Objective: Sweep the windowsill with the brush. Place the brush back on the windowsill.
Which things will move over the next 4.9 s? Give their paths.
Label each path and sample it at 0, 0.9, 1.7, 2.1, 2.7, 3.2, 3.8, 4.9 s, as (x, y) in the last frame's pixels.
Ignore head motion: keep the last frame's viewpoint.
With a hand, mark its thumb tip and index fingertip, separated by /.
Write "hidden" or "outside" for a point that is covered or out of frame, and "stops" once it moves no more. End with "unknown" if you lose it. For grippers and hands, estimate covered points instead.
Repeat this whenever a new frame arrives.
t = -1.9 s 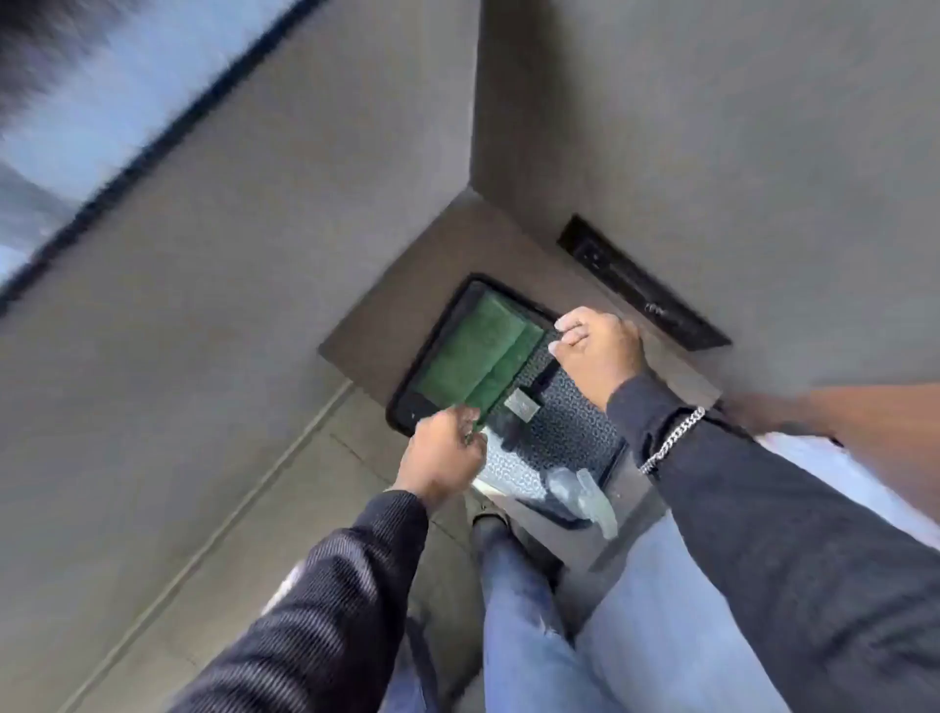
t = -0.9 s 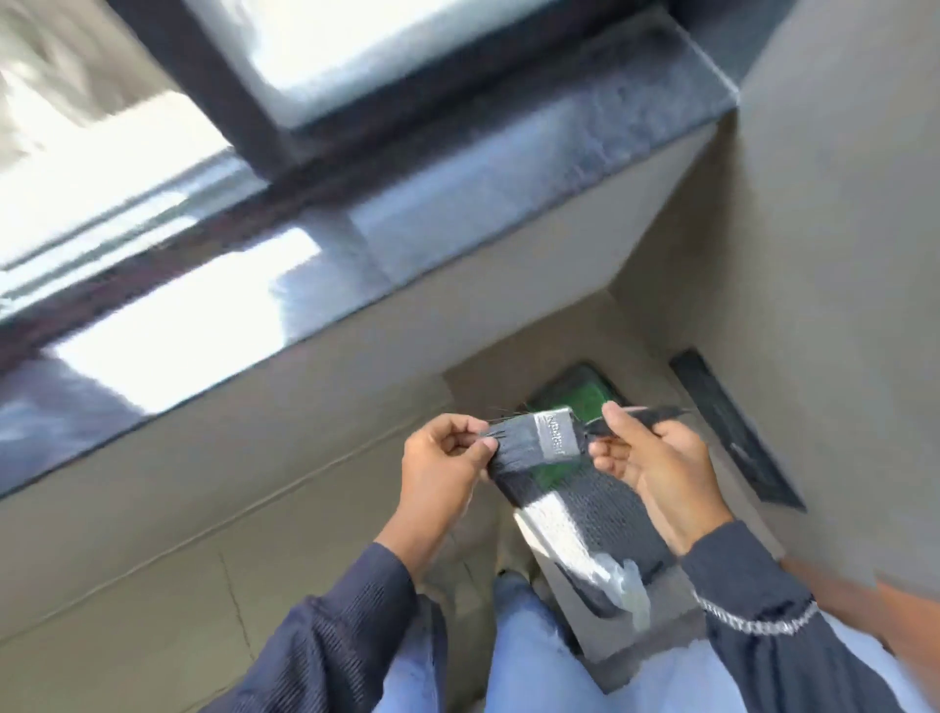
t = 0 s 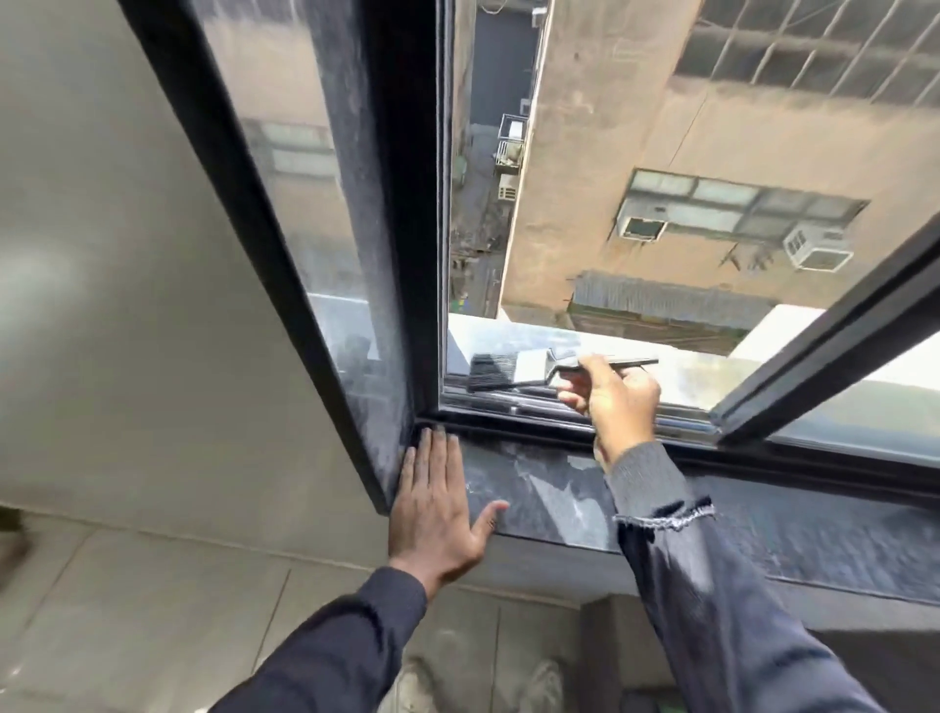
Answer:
black paintbrush with metal band: (538, 368) (534, 377) (503, 367) (731, 371) (623, 411) (801, 500) (918, 539) hidden
left hand: (503, 494)/(447, 447) (501, 492)/(445, 443) (499, 494)/(446, 445) (499, 489)/(447, 443) (498, 490)/(446, 437) (689, 466)/(673, 460) (815, 505)/(802, 491) outside
right hand: (575, 359)/(573, 374) (548, 350)/(548, 367) (542, 353)/(539, 362) (722, 369)/(720, 366) (657, 379)/(651, 390) (837, 494)/(868, 509) (916, 540)/(932, 547) outside

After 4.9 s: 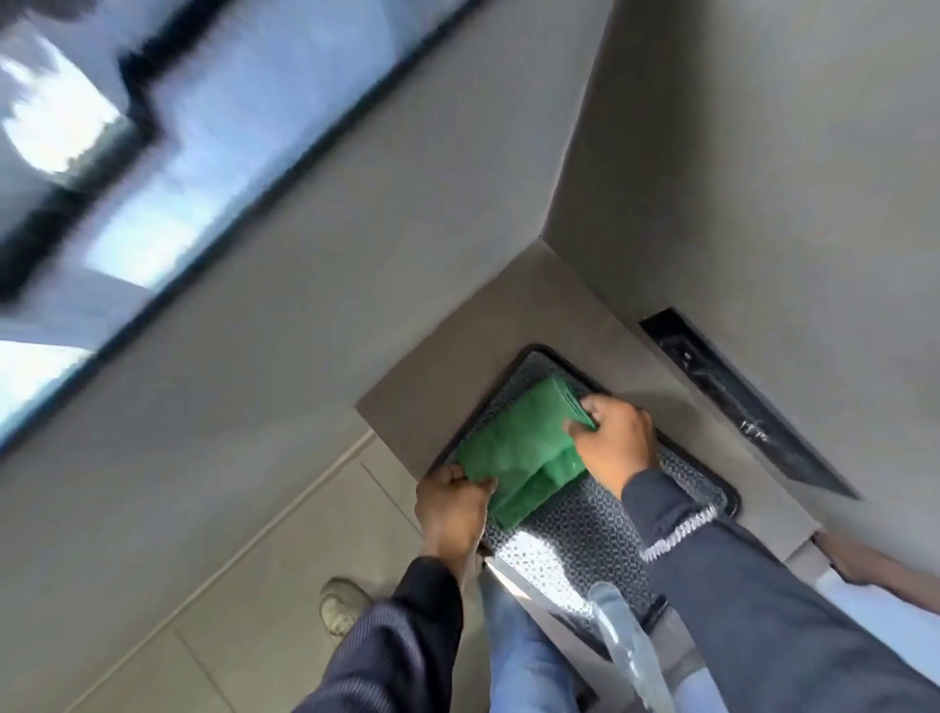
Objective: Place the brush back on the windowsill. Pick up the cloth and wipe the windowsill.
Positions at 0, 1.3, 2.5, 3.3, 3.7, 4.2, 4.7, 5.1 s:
folded green cloth: (526, 448) outside outside outside outside outside outside outside
left hand: (496, 482)/(480, 492) outside outside outside outside outside outside outside
right hand: (567, 422)/(578, 404) outside outside outside outside outside outside outside

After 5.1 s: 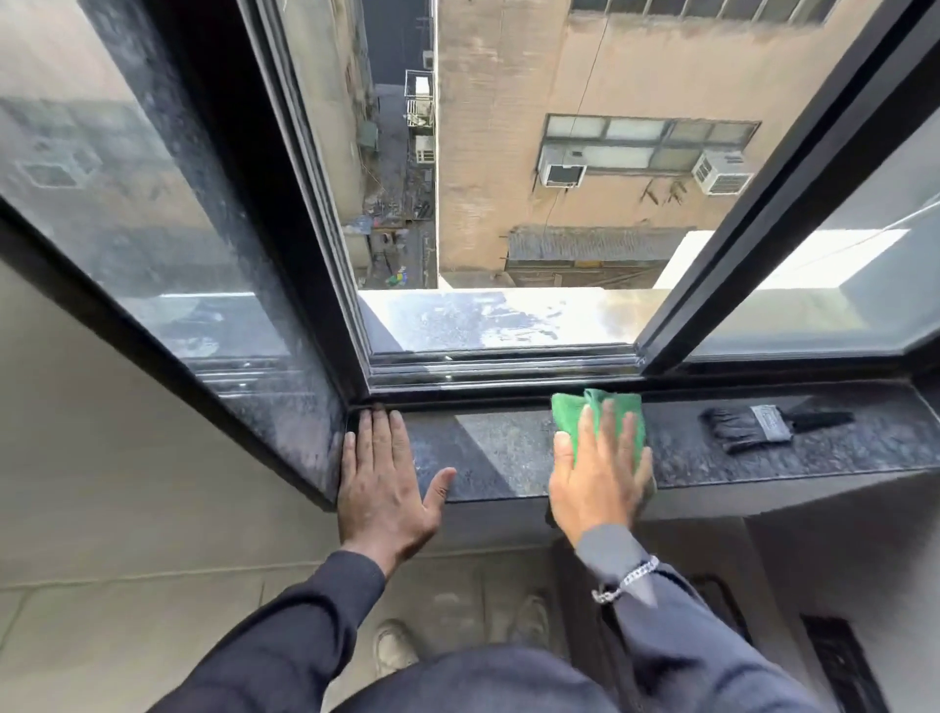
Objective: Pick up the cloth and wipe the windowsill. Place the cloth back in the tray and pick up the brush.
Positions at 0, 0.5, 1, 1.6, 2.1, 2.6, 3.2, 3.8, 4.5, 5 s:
folded green cloth: (598, 444) (542, 455) (478, 448) (404, 471) (402, 474) (416, 487) (450, 551) (708, 674) (724, 631) (724, 631)
left hand: (446, 466)/(389, 419) (446, 466)/(390, 414) (553, 491)/(547, 429) (455, 482)/(427, 430) (442, 465)/(415, 418) (411, 502)/(379, 495) (434, 552)/(412, 547) (672, 677)/(657, 672) (729, 574)/(737, 565) (746, 419)/(734, 421)
right hand: (562, 436)/(587, 407) (518, 443)/(542, 410) (576, 451)/(570, 416) (574, 455)/(573, 419) (574, 456)/(575, 423) (563, 485)/(555, 469) (488, 592)/(488, 575) (749, 672)/(767, 650) (817, 537)/(825, 533) (825, 439)/(807, 425)

